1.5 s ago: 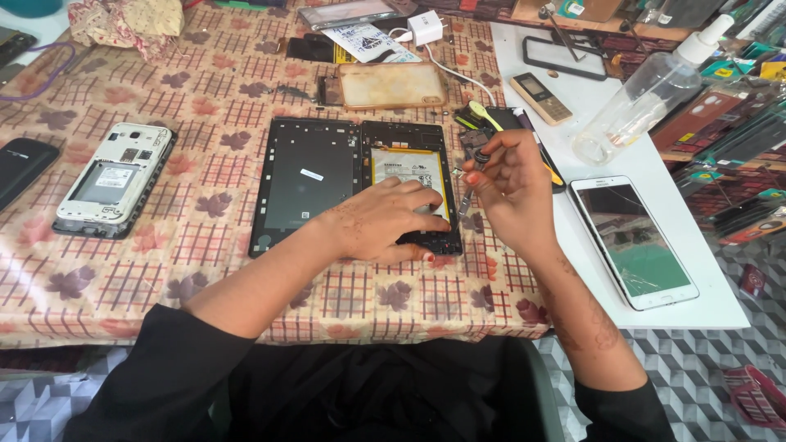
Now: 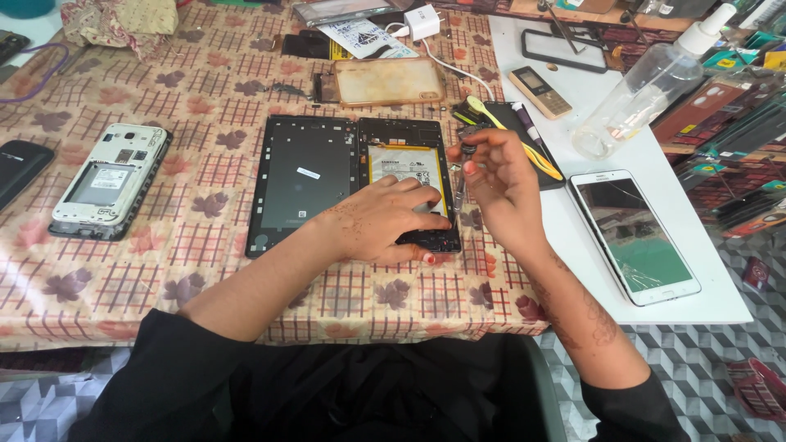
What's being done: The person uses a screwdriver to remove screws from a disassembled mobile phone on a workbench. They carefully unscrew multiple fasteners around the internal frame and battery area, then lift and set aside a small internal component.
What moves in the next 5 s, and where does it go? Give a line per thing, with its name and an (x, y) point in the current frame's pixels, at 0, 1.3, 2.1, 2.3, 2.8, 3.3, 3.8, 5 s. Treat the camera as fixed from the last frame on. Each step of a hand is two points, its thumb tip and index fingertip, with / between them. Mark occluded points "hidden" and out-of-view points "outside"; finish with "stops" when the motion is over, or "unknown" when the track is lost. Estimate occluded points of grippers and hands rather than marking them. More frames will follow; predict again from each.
silver precision screwdriver: (463, 176) (469, 179) (463, 176) (466, 169) (461, 176) (482, 185) (494, 183) (479, 156)
left hand: (418, 261)/(444, 228) (422, 264)/(444, 229) (419, 262)/(445, 229) (419, 264)/(445, 228) (423, 261)/(446, 228) (432, 239)/(450, 225) (432, 231)/(440, 225) (327, 152)/(314, 148)
right hand: (462, 167)/(471, 143) (459, 167)/(471, 142) (465, 165)/(470, 143) (462, 165)/(479, 141) (462, 170)/(473, 147) (486, 160)/(497, 146) (503, 158)/(518, 146) (471, 159)/(489, 139)

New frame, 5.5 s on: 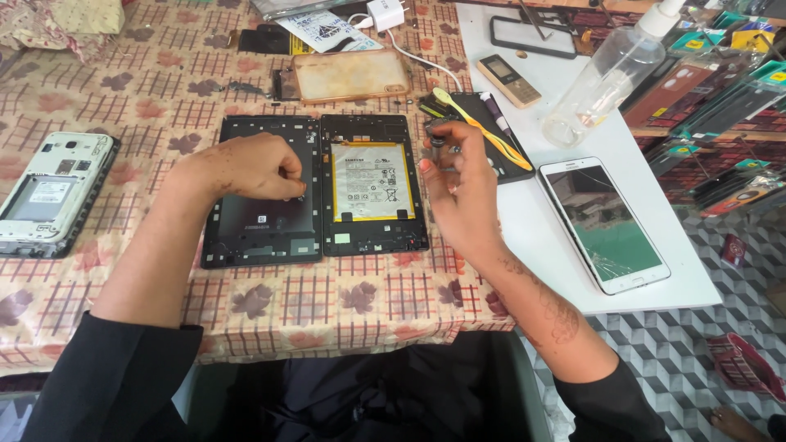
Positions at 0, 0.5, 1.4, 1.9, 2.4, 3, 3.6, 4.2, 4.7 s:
silver precision screwdriver: (436, 150) (436, 166) (435, 170) (446, 175) (443, 183) (447, 176) (465, 165) stops
black plastic cover strip: (376, 236) (376, 236) (376, 236) (376, 236) (376, 236) (376, 236) (376, 236) (392, 250) (396, 252)
left hand: (298, 193)/(279, 194) (358, 231)/(327, 203) (390, 259)/(363, 233) (389, 261)/(373, 231) (395, 259)/(385, 222) (403, 258)/(400, 224) (399, 279)/(420, 248) (407, 279)/(420, 254) (412, 272)/(423, 250)
right hand: (425, 161)/(439, 133) (432, 154)/(453, 127) (430, 157)/(456, 130) (439, 157)/(461, 134) (440, 160)/(460, 135) (449, 153)/(472, 131) (471, 142)/(497, 123) (478, 136)/(505, 120) (479, 136)/(506, 121)

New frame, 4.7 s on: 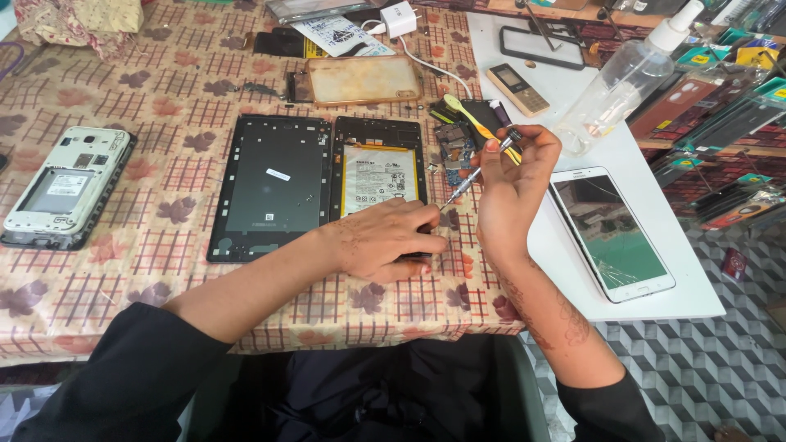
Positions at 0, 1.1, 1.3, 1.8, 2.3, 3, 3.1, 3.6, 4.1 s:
silver precision screwdriver: (480, 169) (488, 169) (487, 168) (438, 165) (446, 162) (403, 234) (397, 244) (397, 242) (386, 240)
black plastic cover strip: (408, 254) (402, 249) (403, 246) (382, 202) (412, 189) (468, 202) stops
left hand: (419, 275)/(430, 254) (414, 267)/(426, 235) (415, 267)/(426, 231) (407, 186)/(382, 148) (379, 175)/(371, 129) (315, 208)/(327, 123) (316, 209)/(328, 124) (329, 206)/(331, 129) (329, 208)/(333, 131)
right hand: (489, 143)/(516, 129) (504, 141)/(530, 128) (501, 142)/(529, 129) (413, 184)/(441, 141) (443, 169)/(438, 135) (372, 269)/(364, 223) (379, 269)/(367, 241) (400, 268)/(376, 243) (397, 267)/(377, 244)

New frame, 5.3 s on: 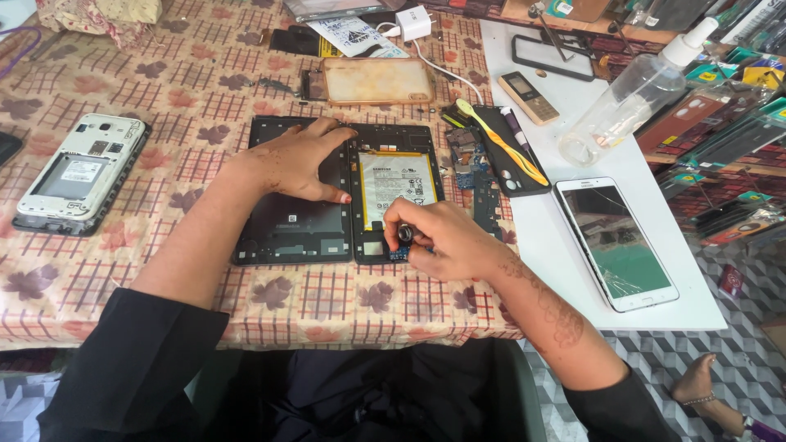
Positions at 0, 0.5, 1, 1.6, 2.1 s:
silver precision screwdriver: (405, 235) (387, 247) (383, 235) (416, 247) (517, 157)
small blue circuit board: (403, 254) hidden hidden (415, 254) (503, 159)
right hand: (413, 254)/(394, 233) (398, 251)/(378, 238) (382, 244)/(377, 228) (404, 285)/(387, 246) (485, 155)/(485, 140)

